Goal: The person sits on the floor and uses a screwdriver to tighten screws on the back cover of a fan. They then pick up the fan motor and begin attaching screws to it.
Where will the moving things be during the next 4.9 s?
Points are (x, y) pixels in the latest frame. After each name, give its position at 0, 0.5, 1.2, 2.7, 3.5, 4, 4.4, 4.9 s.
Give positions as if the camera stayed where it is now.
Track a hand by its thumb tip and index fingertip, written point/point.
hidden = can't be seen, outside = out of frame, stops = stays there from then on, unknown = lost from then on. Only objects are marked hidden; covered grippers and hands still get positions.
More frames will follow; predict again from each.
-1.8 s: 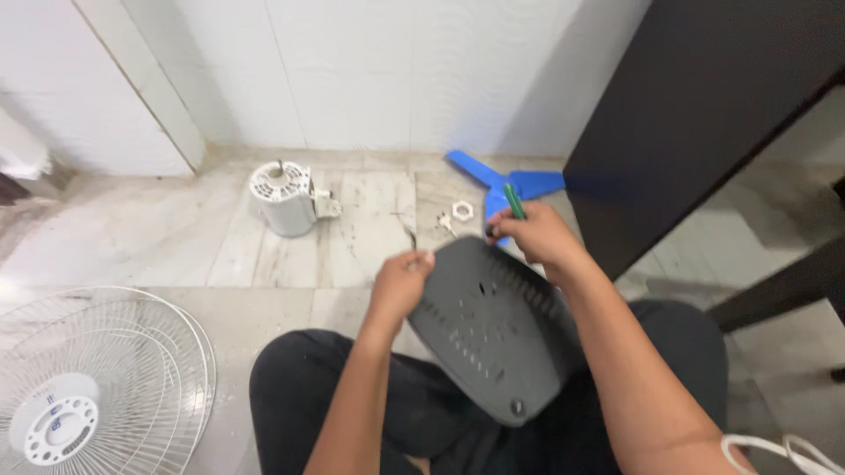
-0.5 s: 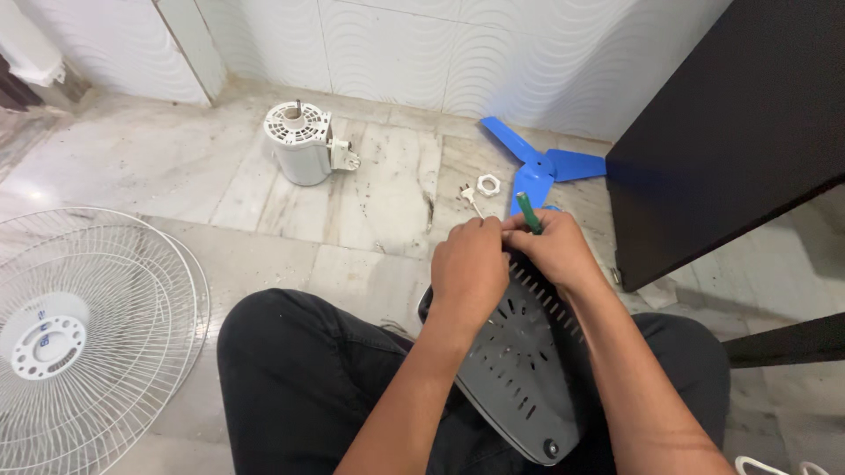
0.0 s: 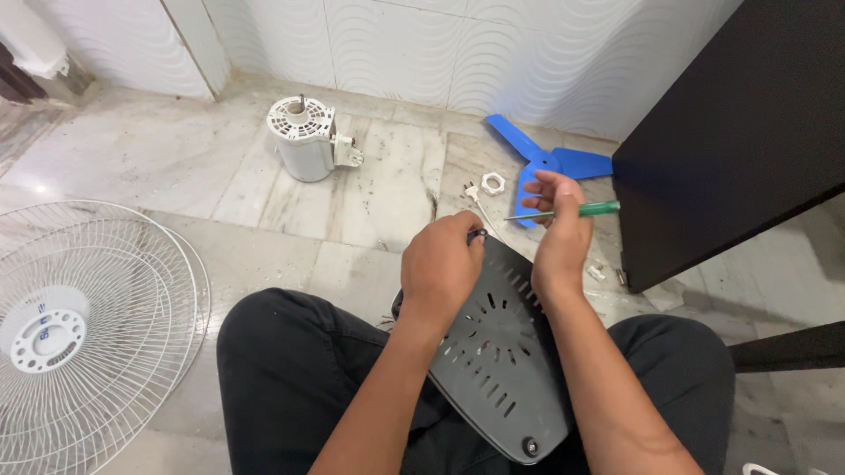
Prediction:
green-handled screwdriver: (570, 211) (530, 196) (530, 202) (521, 204) (513, 217) (507, 204) (507, 206) (526, 205)
left hand: (481, 237)/(478, 230) (490, 245)/(478, 232) (492, 244)/(484, 231) (489, 244)/(481, 234) (487, 236)/(487, 234) (492, 234)/(488, 235) (491, 230)/(493, 231) (505, 235)/(497, 234)
right hand: (569, 191)/(539, 185) (507, 202)/(505, 194) (508, 218)/(518, 192) (491, 218)/(508, 216) (484, 226)/(507, 225) (495, 224)/(502, 220) (497, 224)/(507, 224) (513, 217)/(508, 206)

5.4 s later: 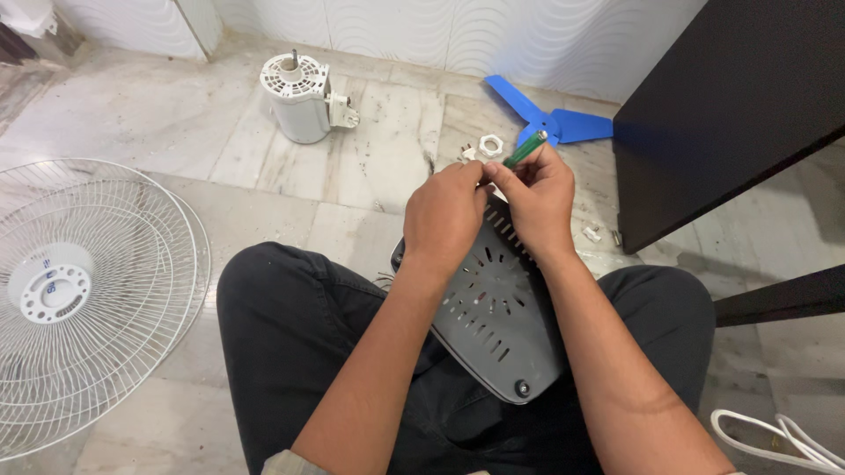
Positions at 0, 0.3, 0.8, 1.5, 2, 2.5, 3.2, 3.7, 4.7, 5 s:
green-handled screwdriver: (516, 157) (504, 150) (516, 158) (518, 154) (499, 152) (506, 155) stops
right hand: (491, 164)/(507, 167) (503, 163)/(506, 132) (493, 165)/(509, 157) (515, 156)/(513, 149) (510, 167)/(510, 136) (497, 166)/(501, 151) (506, 162)/(501, 147) (498, 164)/(504, 155) stops

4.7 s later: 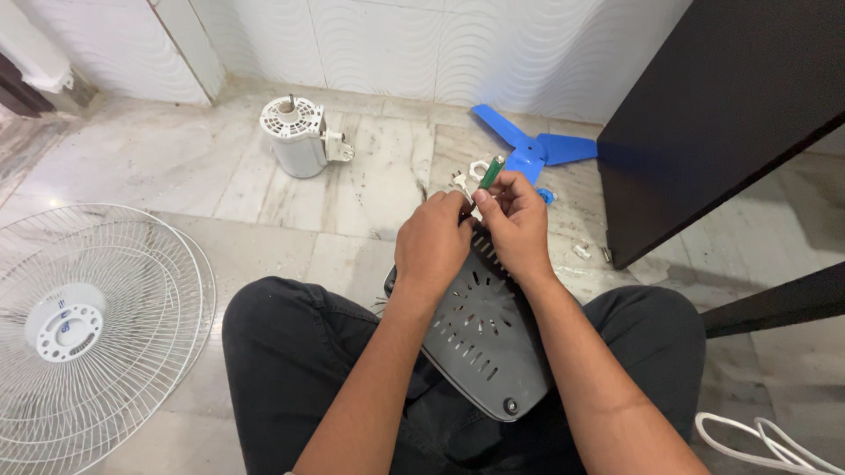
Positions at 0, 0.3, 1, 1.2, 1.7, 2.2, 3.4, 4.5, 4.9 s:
dark gray vented fan cover: (474, 317) (474, 315) (475, 317) (476, 317) (478, 321) (469, 318) (488, 316) (488, 316) (495, 312)
green-handled screwdriver: (485, 185) (484, 184) (489, 181) (492, 179) (492, 180) (492, 180) (487, 187) (465, 189) (442, 197)
left hand: (470, 221)/(462, 213) (471, 220)/(462, 213) (469, 224)/(463, 211) (466, 225)/(463, 212) (466, 225)/(465, 216) (461, 227)/(460, 221) (182, 380)/(150, 392) (275, 289)/(254, 260) (448, 244)/(438, 214)
right hand: (479, 193)/(483, 185) (479, 192)/(483, 187) (483, 190)/(482, 175) (487, 189)/(482, 174) (491, 188)/(484, 176) (486, 191)/(484, 183) (479, 198)/(478, 195) (459, 200)/(462, 193) (444, 205)/(451, 198)

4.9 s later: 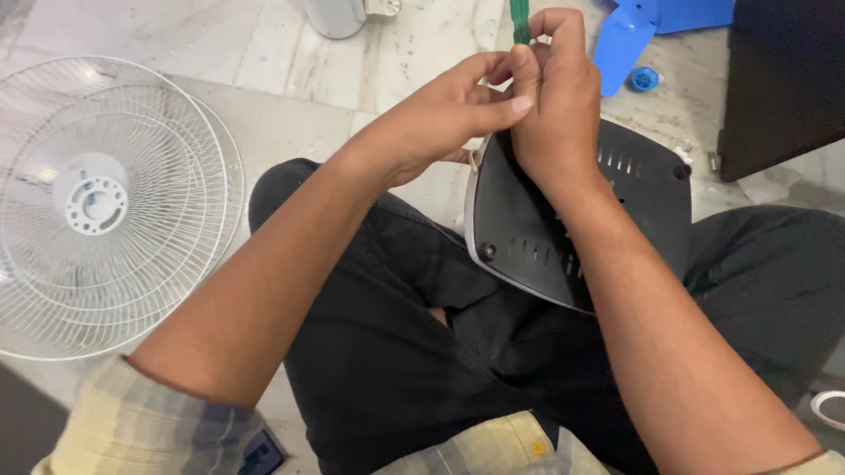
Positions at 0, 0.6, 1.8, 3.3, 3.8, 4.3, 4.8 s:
dark gray vented fan cover: (578, 211) (563, 210) (591, 191) stops
green-handled screwdriver: (520, 32) (513, 68) (544, 47) hidden hidden hidden hidden
left hand: (519, 107)/(505, 66) (493, 127)/(515, 102) (524, 85)/(519, 76) (524, 89)/(523, 72) (526, 90)/(527, 74) (530, 91)/(533, 74) (535, 88)/(534, 72)
right hand: (520, 46)/(532, 35) (529, 23)/(523, 30) (530, 48)/(550, 37) (538, 63)/(531, 64) (531, 67)/(527, 66) (552, 62)/(546, 72) (541, 65)/(542, 68)

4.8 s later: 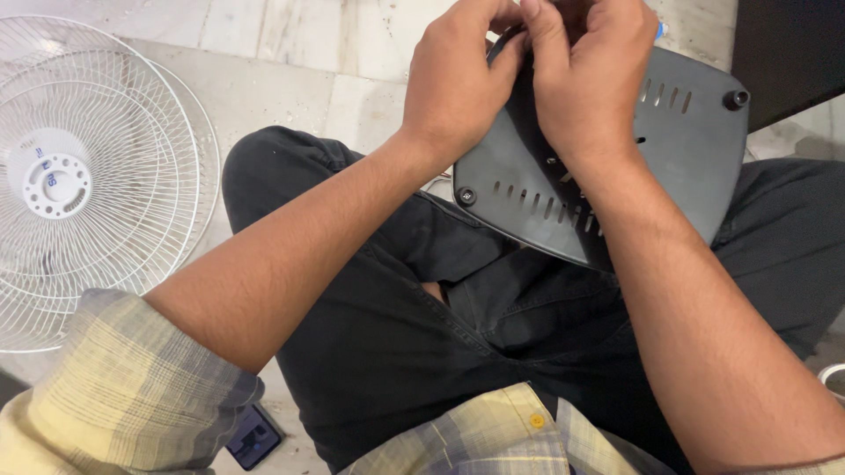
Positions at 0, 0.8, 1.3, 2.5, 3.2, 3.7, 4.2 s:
dark gray vented fan cover: (598, 152) (597, 149) (598, 149) (603, 149) (610, 149) (616, 149) (622, 145)
left hand: (529, 30)/(529, 12) (529, 21)/(526, 8) (518, 33)/(521, 15) (535, 11)/(524, 7) (544, 26)/(526, 11) (552, 34)/(538, 10) (550, 34)/(541, 5)
right hand: (537, 0)/(538, 5) outside/(542, 9) outside outside outside outside outside

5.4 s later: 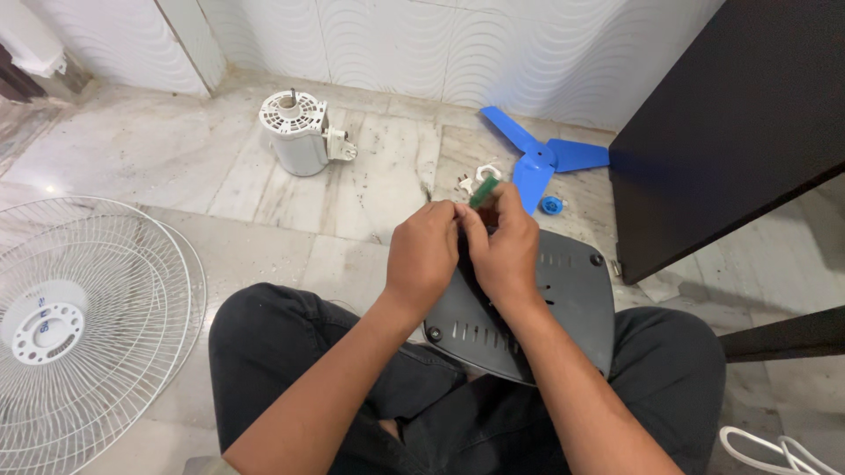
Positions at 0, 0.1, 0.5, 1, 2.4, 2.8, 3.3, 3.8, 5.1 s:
dark gray vented fan cover: (520, 301) (521, 302) (523, 299) (523, 294) (502, 295) (495, 292) (500, 294) (500, 293) (527, 299)
green-handled screwdriver: (479, 198) (477, 191) (480, 197) (500, 188) (483, 202) (480, 209) (487, 204) (472, 196) (475, 191)
left hand: (453, 217)/(456, 218) (457, 217)/(460, 216) (466, 215)/(463, 209) (474, 225)/(467, 207) (456, 216)/(443, 205) (450, 215)/(441, 215) (457, 214)/(445, 212) (448, 211)/(444, 212) (455, 221)/(446, 216)
right hand: (461, 203)/(481, 200) (467, 207)/(479, 181) (473, 207)/(482, 191) (483, 203)/(500, 170) (458, 208)/(472, 185) (457, 210)/(468, 204) (461, 208)/(472, 201) (451, 208)/(462, 193) (457, 203)/(464, 191)

